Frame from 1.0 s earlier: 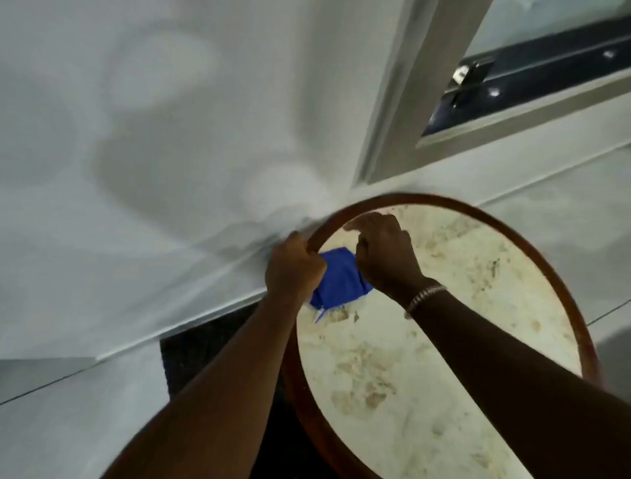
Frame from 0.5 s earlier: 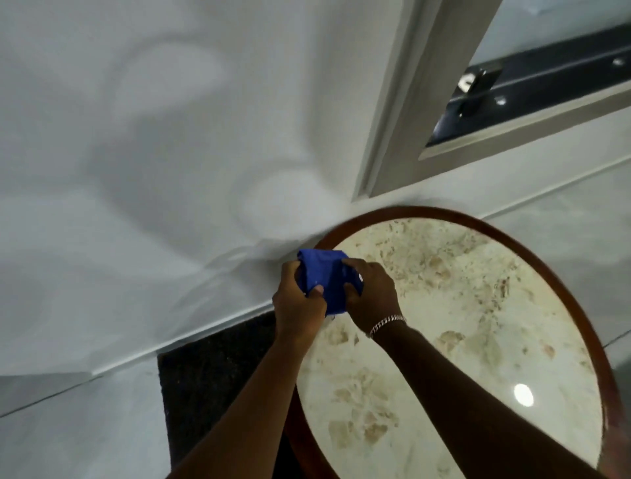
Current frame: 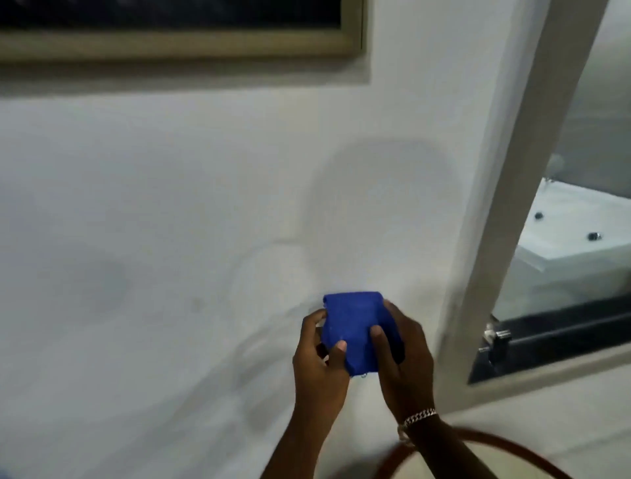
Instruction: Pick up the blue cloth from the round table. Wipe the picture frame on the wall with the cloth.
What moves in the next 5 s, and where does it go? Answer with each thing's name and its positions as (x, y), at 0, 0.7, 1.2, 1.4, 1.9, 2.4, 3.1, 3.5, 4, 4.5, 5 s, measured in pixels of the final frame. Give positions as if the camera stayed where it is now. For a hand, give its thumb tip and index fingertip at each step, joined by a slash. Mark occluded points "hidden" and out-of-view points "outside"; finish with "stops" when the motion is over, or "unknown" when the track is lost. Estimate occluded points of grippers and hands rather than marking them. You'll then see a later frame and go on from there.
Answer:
blue cloth: (355, 331) (279, 4) outside (266, 10) outside outside outside outside outside outside outside
left hand: (351, 331)/(338, 307) outside outside outside outside outside outside outside outside outside outside
right hand: (372, 322)/(380, 299) outside outside (228, 23)/outside (190, 3)/outside outside outside outside outside outside outside

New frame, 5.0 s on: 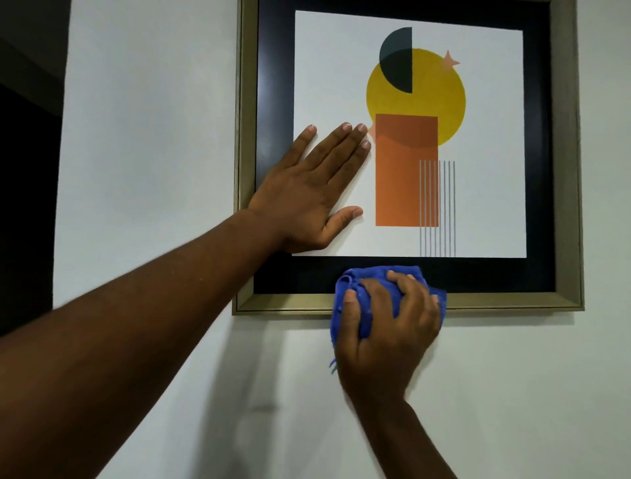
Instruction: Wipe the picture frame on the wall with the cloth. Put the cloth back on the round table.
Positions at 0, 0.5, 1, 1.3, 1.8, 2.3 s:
blue cloth: (385, 304) (319, 315) (394, 321) (392, 316) outside outside
left hand: (356, 207)/(360, 140) (353, 209)/(356, 144) (373, 335)/(354, 287) (405, 347)/(363, 319) outside outside
right hand: (355, 298)/(367, 287) (303, 327)/(317, 294) (412, 335)/(394, 288) (413, 336)/(419, 279) outside/(593, 465) outside

